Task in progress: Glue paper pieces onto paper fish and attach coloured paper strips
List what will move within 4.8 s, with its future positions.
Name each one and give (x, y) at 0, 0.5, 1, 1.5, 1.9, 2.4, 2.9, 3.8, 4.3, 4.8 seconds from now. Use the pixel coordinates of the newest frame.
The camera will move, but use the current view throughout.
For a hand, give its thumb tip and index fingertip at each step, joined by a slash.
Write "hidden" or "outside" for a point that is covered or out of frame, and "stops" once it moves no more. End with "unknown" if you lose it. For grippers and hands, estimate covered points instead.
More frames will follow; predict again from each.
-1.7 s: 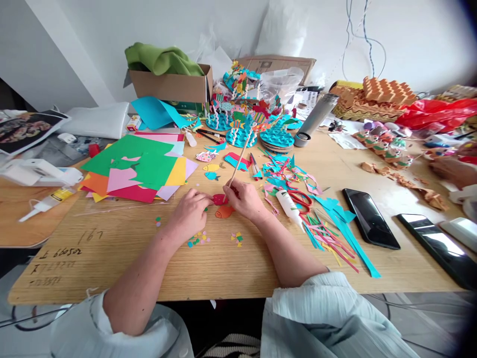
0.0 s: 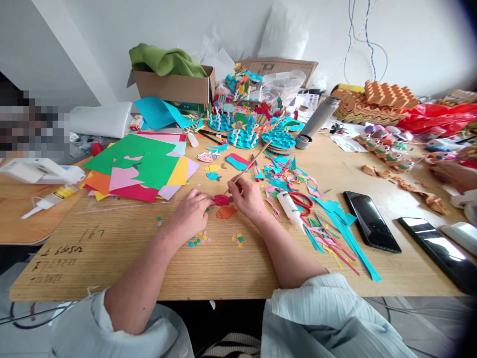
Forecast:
thin wooden stick: (248, 166) (236, 174) (242, 166) (238, 166) (258, 165) (249, 166) (237, 173) (249, 169) (243, 172) (244, 172)
right hand: (229, 183)/(229, 188) (221, 189)/(221, 194) (228, 187)/(229, 194) (227, 189)/(229, 196) (237, 179)/(237, 187) (232, 184)/(231, 190) (223, 190)/(224, 195) (229, 184)/(228, 189) (225, 187)/(225, 192) (225, 187)/(225, 191)

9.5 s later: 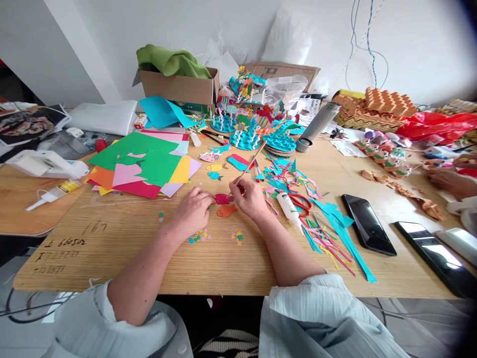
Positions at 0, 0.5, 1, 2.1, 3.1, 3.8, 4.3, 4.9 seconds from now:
thin wooden stick: (247, 168) (248, 168) (245, 170) (245, 172) (239, 174) (247, 169) stops

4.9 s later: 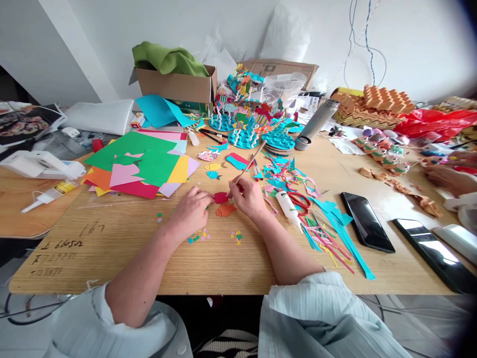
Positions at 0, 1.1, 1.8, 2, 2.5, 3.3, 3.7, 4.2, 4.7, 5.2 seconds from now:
thin wooden stick: (247, 167) (246, 163) (246, 167) (243, 167) (246, 167) (262, 162) (272, 161) (261, 164) (242, 178) (288, 172)
left hand: (202, 208)/(217, 204) (202, 207)/(216, 204) (202, 207)/(216, 204) (202, 207)/(216, 204) (202, 207)/(216, 204) (201, 207)/(215, 202) (199, 203)/(214, 199) (193, 203)/(213, 196) (215, 224)/(226, 218) (192, 214)/(208, 209)
right hand: (231, 184)/(231, 192) (230, 182)/(231, 190) (230, 183)/(231, 191) (229, 184)/(229, 191) (231, 183)/(231, 190) (238, 172)/(238, 181) (246, 167)/(244, 176) (232, 181)/(233, 190) (230, 197)/(232, 205) (255, 179)/(254, 186)

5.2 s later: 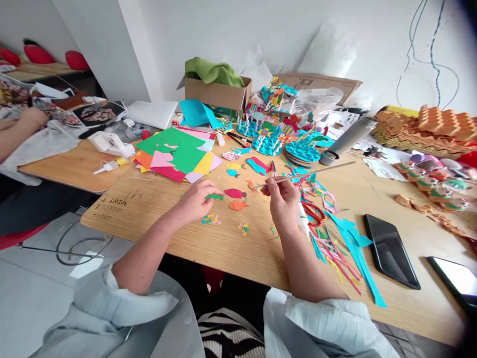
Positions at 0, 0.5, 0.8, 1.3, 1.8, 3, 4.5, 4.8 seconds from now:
thin wooden stick: (302, 175) (289, 174) (269, 183) (251, 191) (246, 197) (237, 196) (250, 167) (249, 168)
left hand: (210, 198)/(224, 197) (220, 181)/(225, 180) (214, 188)/(225, 192) (213, 190)/(226, 189) (213, 190)/(227, 189) (213, 193)/(227, 187) (218, 193)/(231, 195) (218, 194)/(230, 196)
right hand: (270, 177)/(268, 184) (252, 181)/(253, 185) (241, 195)/(235, 200) (225, 206)/(224, 212) (224, 207)/(221, 211) (218, 206)/(216, 211) (238, 177)/(239, 185) (238, 178)/(239, 185)

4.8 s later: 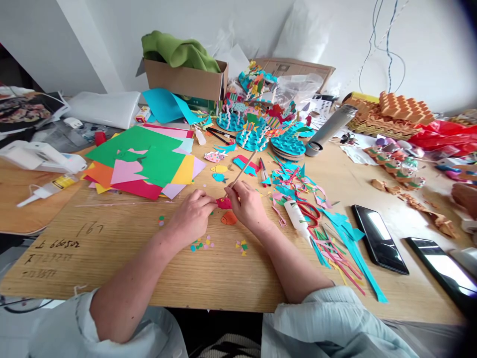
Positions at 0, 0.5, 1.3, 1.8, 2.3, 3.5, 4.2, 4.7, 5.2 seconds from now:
thin wooden stick: (239, 175) (239, 175) (237, 176) (238, 175) (242, 173) (264, 171) (252, 188) (247, 205) (296, 192)
left hand: (205, 210)/(220, 208) (205, 211)/(222, 208) (206, 210)/(221, 205) (208, 206)/(222, 201) (208, 205)/(221, 201) (208, 204)/(221, 202) (198, 202)/(213, 196) stops
right hand: (228, 188)/(229, 197) (227, 189)/(229, 198) (226, 189)/(227, 198) (226, 188)/(228, 198) (229, 187)/(232, 197) (244, 179)/(244, 191) (228, 211)/(231, 217) (225, 228)/(225, 234) (254, 207)/(251, 218)

